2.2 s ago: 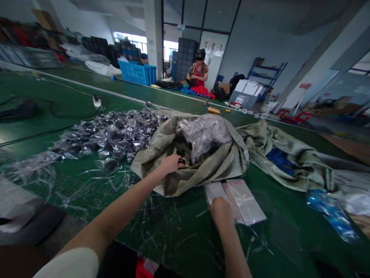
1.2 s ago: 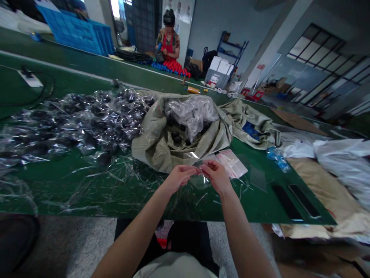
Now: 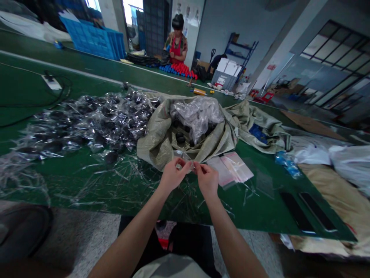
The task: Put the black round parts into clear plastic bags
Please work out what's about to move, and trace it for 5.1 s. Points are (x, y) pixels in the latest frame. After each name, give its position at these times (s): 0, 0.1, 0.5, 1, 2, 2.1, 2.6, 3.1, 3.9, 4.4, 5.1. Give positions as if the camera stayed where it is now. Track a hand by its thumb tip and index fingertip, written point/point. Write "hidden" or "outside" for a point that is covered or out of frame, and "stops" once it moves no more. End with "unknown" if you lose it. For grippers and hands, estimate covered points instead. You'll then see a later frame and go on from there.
black round part: (180, 140) (180, 140) (180, 140) (180, 140) (195, 139) (195, 142) (195, 142) (191, 139) (191, 139) (191, 142) (184, 156)
clear plastic bag: (190, 166) (189, 165) (194, 150) (189, 139) (188, 144) (189, 145) (193, 144) (191, 143) (192, 137) (192, 139) (184, 152)
left hand: (189, 162)/(186, 167) (189, 160)/(187, 166) (189, 149)/(188, 154) (181, 141)/(180, 145) (187, 139)/(184, 143) (187, 139)/(185, 143) (190, 142)/(190, 147) (186, 140)/(186, 146) (187, 134)/(187, 141) (187, 135)/(188, 141) (184, 145)/(180, 144)
right hand: (196, 163)/(193, 167) (195, 162)/(193, 166) (202, 150)/(199, 153) (195, 143)/(193, 145) (195, 140)/(196, 138) (194, 144)/(197, 139) (194, 145)/(197, 138) (197, 143)/(194, 135) (200, 128)/(198, 130) (198, 127)/(196, 130) (190, 141)/(188, 142)

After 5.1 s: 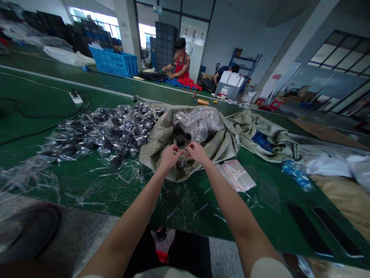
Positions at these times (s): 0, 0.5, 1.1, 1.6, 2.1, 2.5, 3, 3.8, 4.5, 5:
black round part: (182, 162) (182, 163) (183, 161) (182, 160) (185, 168) (187, 168) (186, 168) (191, 158) (190, 156) (188, 149)
clear plastic bag: (182, 158) (183, 159) (184, 156) (184, 156) (187, 162) (187, 163) (187, 162) (191, 153) (192, 150) (190, 142)
left hand: (182, 151)/(179, 150) (183, 147)/(183, 149) (180, 145)/(178, 150) (179, 142)/(178, 149) (190, 151)/(190, 150) (188, 150)/(188, 151) (186, 148)/(187, 146) (155, 137)/(156, 142) (184, 144)/(184, 149) (182, 134)/(183, 142)
right hand: (188, 148)/(186, 149) (186, 155)/(190, 156) (194, 152)/(194, 154) (195, 151)/(193, 153) (192, 150)/(190, 151) (191, 150)/(188, 151) (191, 150)/(189, 151) (201, 145)/(200, 147) (205, 140)/(204, 142) (200, 142)/(198, 142)

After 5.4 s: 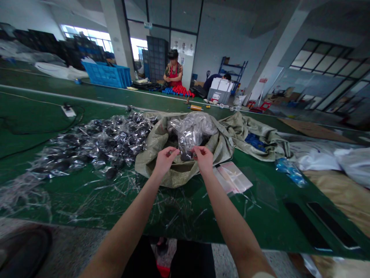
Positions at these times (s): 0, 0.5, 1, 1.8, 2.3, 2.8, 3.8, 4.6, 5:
clear plastic bag: (186, 148) (185, 148) (185, 148) (188, 149) (188, 149) (187, 152) (185, 160) stops
left hand: (178, 151)/(178, 153) (177, 148)/(176, 149) (175, 144)/(176, 146) (179, 150)/(179, 150) (179, 150)/(179, 150) (180, 151)/(180, 151) (180, 153)/(179, 158) (179, 157)/(180, 165) (180, 156)/(180, 163)
right hand: (195, 146)/(194, 149) (194, 146)/(194, 150) (193, 148)/(193, 152) (197, 148)/(196, 152) (197, 149)/(197, 152) (197, 150)/(196, 150) (196, 156)/(194, 157) (192, 159)/(195, 157) (193, 159)/(193, 157)

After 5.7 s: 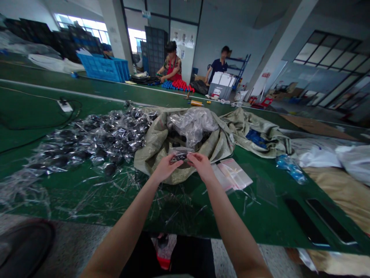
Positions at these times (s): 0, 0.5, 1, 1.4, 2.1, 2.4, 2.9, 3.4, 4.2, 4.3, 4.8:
black round part: (180, 158) (181, 156) (181, 155) (181, 155) (182, 158) (182, 157) (181, 159) (145, 125) hidden hidden hidden
clear plastic bag: (180, 155) (180, 154) (179, 153) (180, 153) (182, 155) (181, 155) (181, 157) (145, 124) hidden hidden hidden
left hand: (183, 161)/(183, 155) (182, 160)/(182, 155) (181, 158)/(181, 159) (180, 157)/(178, 161) (179, 158)/(179, 164) (181, 159)/(180, 163) (174, 162)/(178, 171) (143, 120)/(148, 130) (179, 154)/(179, 149) (179, 153)/(179, 149) (191, 167)/(191, 165)
right hand: (188, 155)/(188, 158) (189, 154)/(190, 157) (187, 154)/(188, 157) (187, 155)/(189, 157) (189, 155)/(191, 157) (185, 158)/(188, 155) (187, 159)/(189, 161) (194, 160)/(191, 163) (213, 180)/(212, 181) (214, 179)/(212, 181) (217, 164)/(225, 166)

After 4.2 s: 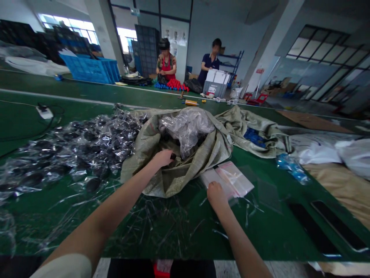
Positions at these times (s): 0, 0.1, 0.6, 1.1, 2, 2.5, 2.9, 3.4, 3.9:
clear plastic bag: (212, 180) (212, 180) (213, 183) (184, 179) (177, 168) (177, 170) (176, 166) (168, 163) (145, 149)
left hand: (173, 161)/(173, 155) (173, 160)/(172, 154) (185, 179)/(185, 176) (179, 172)/(178, 176) (176, 177)/(173, 169) (171, 172)/(171, 174) (169, 169)/(169, 171) (159, 168)/(160, 167) (143, 154)/(141, 154)
right hand: (211, 188)/(210, 189) (212, 187)/(210, 189) (215, 175)/(223, 175) (195, 167)/(190, 171) (181, 174)/(180, 174) (181, 174)/(181, 174) (182, 173)/(181, 175) (175, 175)/(175, 178) (173, 159)/(169, 154)

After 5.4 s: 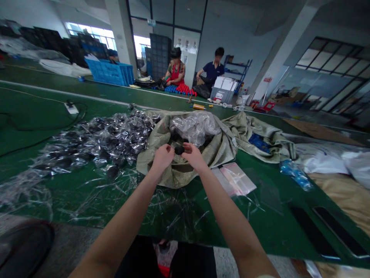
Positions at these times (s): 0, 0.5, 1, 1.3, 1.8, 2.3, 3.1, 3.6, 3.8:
black round part: (179, 149) (177, 152) (180, 152) (181, 152) (180, 157) (180, 160) (187, 161) stops
clear plastic bag: (176, 153) (177, 155) (180, 155) (181, 154) (181, 158) (180, 161) (187, 164) stops
left hand: (172, 150)/(173, 152) (169, 153)/(171, 155) (172, 152)/(173, 155) (174, 153)/(174, 156) (173, 157)/(174, 159) (173, 157)/(175, 161) (183, 159)/(183, 160) stops
right hand: (182, 155)/(183, 144) (182, 152)/(178, 151) (186, 147)/(185, 149) (189, 147)/(188, 149) (186, 153)/(185, 154) (186, 156)/(185, 156) (188, 161)/(190, 163) (192, 163)/(190, 158) (191, 165)/(189, 157)

